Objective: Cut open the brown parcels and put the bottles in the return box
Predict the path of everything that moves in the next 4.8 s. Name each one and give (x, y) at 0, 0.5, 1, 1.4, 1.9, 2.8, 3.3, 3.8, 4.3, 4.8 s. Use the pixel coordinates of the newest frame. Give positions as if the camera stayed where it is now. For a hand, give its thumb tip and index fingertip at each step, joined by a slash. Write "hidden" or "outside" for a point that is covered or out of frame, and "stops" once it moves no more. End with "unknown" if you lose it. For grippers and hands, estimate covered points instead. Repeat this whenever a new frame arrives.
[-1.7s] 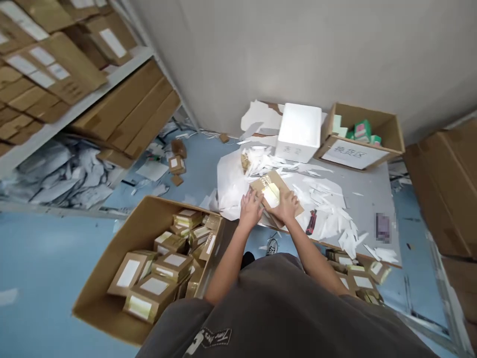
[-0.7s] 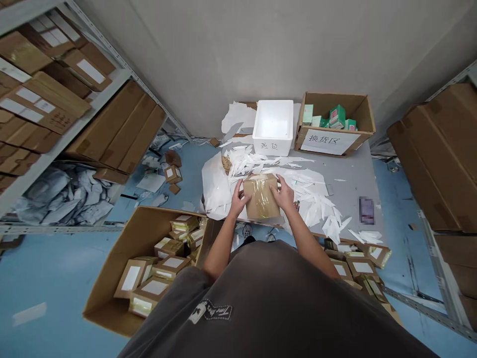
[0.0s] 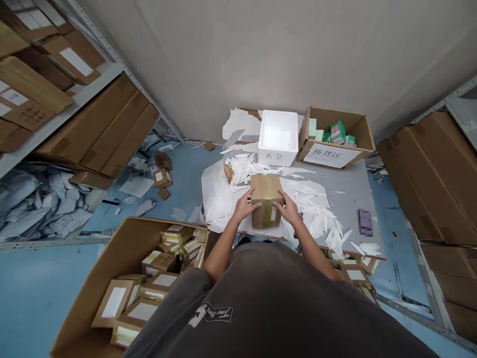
brown taped cardboard parcel: (266, 201) (260, 209) (260, 197) (262, 189) (260, 211) (269, 206) (268, 204) (271, 201) (272, 203) (264, 206)
red and black utility knife: (300, 221) (300, 221) (300, 221) (300, 221) (300, 221) (300, 213) (269, 188) (278, 218) (296, 218) (291, 208)
left hand: (260, 203)/(254, 186) (255, 214)/(248, 197) (250, 196)/(243, 181) (259, 205)/(254, 187) (256, 209)/(253, 188) (262, 220)/(261, 192) (269, 216)/(266, 189) (268, 216)/(265, 190) (272, 218)/(263, 192) (271, 225)/(276, 213)
right hand: (275, 202)/(277, 188) (270, 212)/(271, 197) (270, 196)/(273, 182) (269, 201)/(274, 187) (266, 206)/(269, 191) (299, 212)/(303, 211) (267, 191)/(270, 190) (270, 219)/(274, 218) (288, 216)/(296, 215) (281, 211)/(290, 206)

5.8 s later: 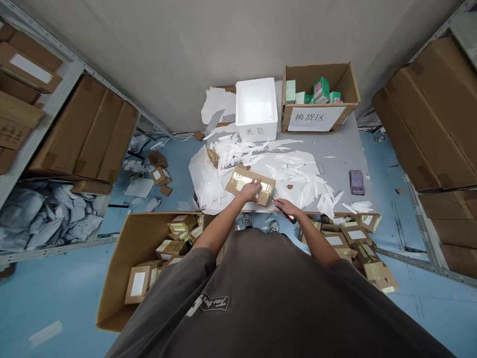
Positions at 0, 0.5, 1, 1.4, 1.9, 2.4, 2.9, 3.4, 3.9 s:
red and black utility knife: (285, 212) (278, 199) (281, 193) (287, 195) (278, 190) (271, 181) (271, 175) (272, 192) (286, 211)
left hand: (256, 204)/(262, 188) (262, 191)/(262, 174) (260, 188)/(259, 177) (261, 188)/(260, 177) (250, 186)/(245, 175) (246, 206)/(255, 196) (251, 205)/(257, 190) (258, 207)/(257, 186) (261, 203)/(260, 186)
right hand: (271, 202)/(277, 206) (273, 199)/(273, 199) (280, 193)/(285, 188) (286, 197)/(288, 194) (268, 190)/(278, 190) (263, 184)/(271, 182) (266, 177)/(271, 176) (269, 193)/(272, 198) (270, 202)/(277, 207)

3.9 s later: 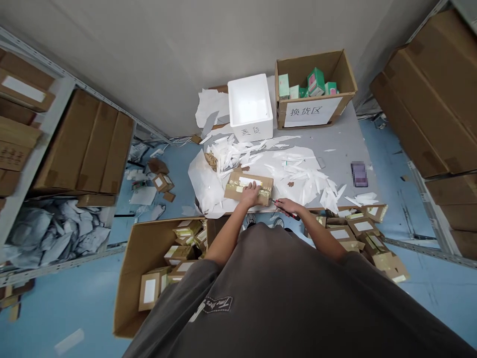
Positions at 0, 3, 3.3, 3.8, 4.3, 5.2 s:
red and black utility knife: (288, 212) (279, 197) (265, 194) (254, 181) (245, 170) hidden
left hand: (263, 205)/(261, 188) (251, 194)/(252, 194) (243, 194)/(244, 197) (244, 190)/(237, 169) (244, 190)/(237, 170) (246, 195)/(237, 180)
right hand: (272, 204)/(279, 208) (276, 192)/(273, 189) (260, 192)/(257, 187) unknown

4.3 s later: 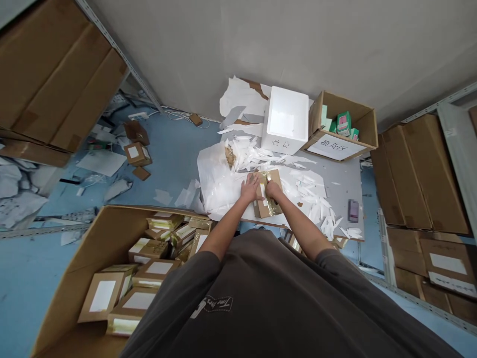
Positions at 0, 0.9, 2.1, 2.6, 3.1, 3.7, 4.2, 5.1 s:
red and black utility knife: (268, 180) hidden (303, 216) (303, 221) (304, 210) (307, 199) (301, 200) (290, 201)
left hand: (265, 200)/(261, 178) (266, 206)/(259, 187) (273, 218)/(276, 203) (275, 219)/(277, 202) (279, 204)/(277, 184) (276, 201)/(275, 189) (273, 199)/(267, 186) (271, 218)/(266, 218)

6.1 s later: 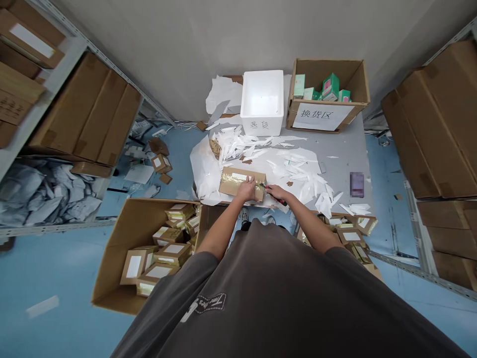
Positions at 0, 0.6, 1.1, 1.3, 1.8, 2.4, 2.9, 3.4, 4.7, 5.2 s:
brown taped cardboard parcel: (243, 184) (244, 184) (244, 184) (244, 184) (244, 183) (244, 182) (244, 185) (244, 185) (234, 180) (234, 181)
red and black utility knife: (274, 194) (281, 197) (280, 199) (281, 201) (281, 201) (279, 202) (269, 192) (299, 192) (294, 195) (294, 195)
left hand: (257, 204)/(257, 186) (257, 204)/(258, 188) (256, 204)/(257, 190) (256, 204)/(257, 190) (255, 203)/(257, 190) (254, 191)/(255, 170) (255, 184)/(254, 174) (257, 186)/(254, 174) (218, 178)/(220, 170) (233, 191)/(234, 188)
right hand: (263, 191)/(270, 193) (263, 195)/(270, 195) (261, 194)/(269, 196) (261, 194)/(269, 196) (262, 193)/(269, 195) (273, 193)/(274, 201) (264, 194)/(267, 190) (294, 187)/(298, 190) (245, 169)/(256, 163) (249, 180)/(256, 169)

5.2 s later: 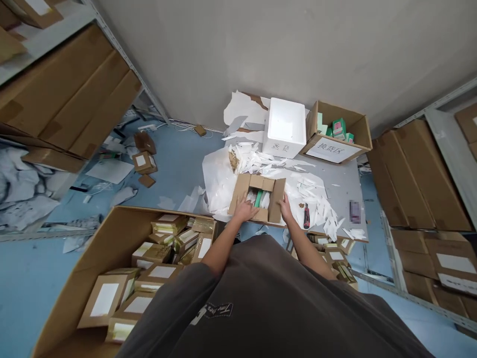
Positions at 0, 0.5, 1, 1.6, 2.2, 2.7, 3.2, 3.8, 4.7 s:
brown taped cardboard parcel: (259, 199) (259, 200) (259, 199) (256, 201) (256, 202) (256, 197) (257, 197) (247, 189) (255, 189)
green bottle carton: (260, 199) (260, 199) (260, 199) (260, 199) (260, 199) (260, 199) (259, 196) (275, 200) (298, 206)
left hand: (259, 209)/(256, 206) (254, 225)/(253, 216) (256, 224)/(254, 217) (273, 215)/(262, 208) (269, 217)/(263, 206) (256, 224)/(256, 221) (254, 224)/(256, 222) (243, 212)/(244, 212) (290, 213)/(293, 206)
right hand: (276, 200)/(280, 189) (277, 200)/(280, 193) (276, 198)/(274, 193) (276, 200)/(272, 200) (260, 196)/(255, 185) (260, 187)/(260, 178) (253, 198)/(263, 192) unknown

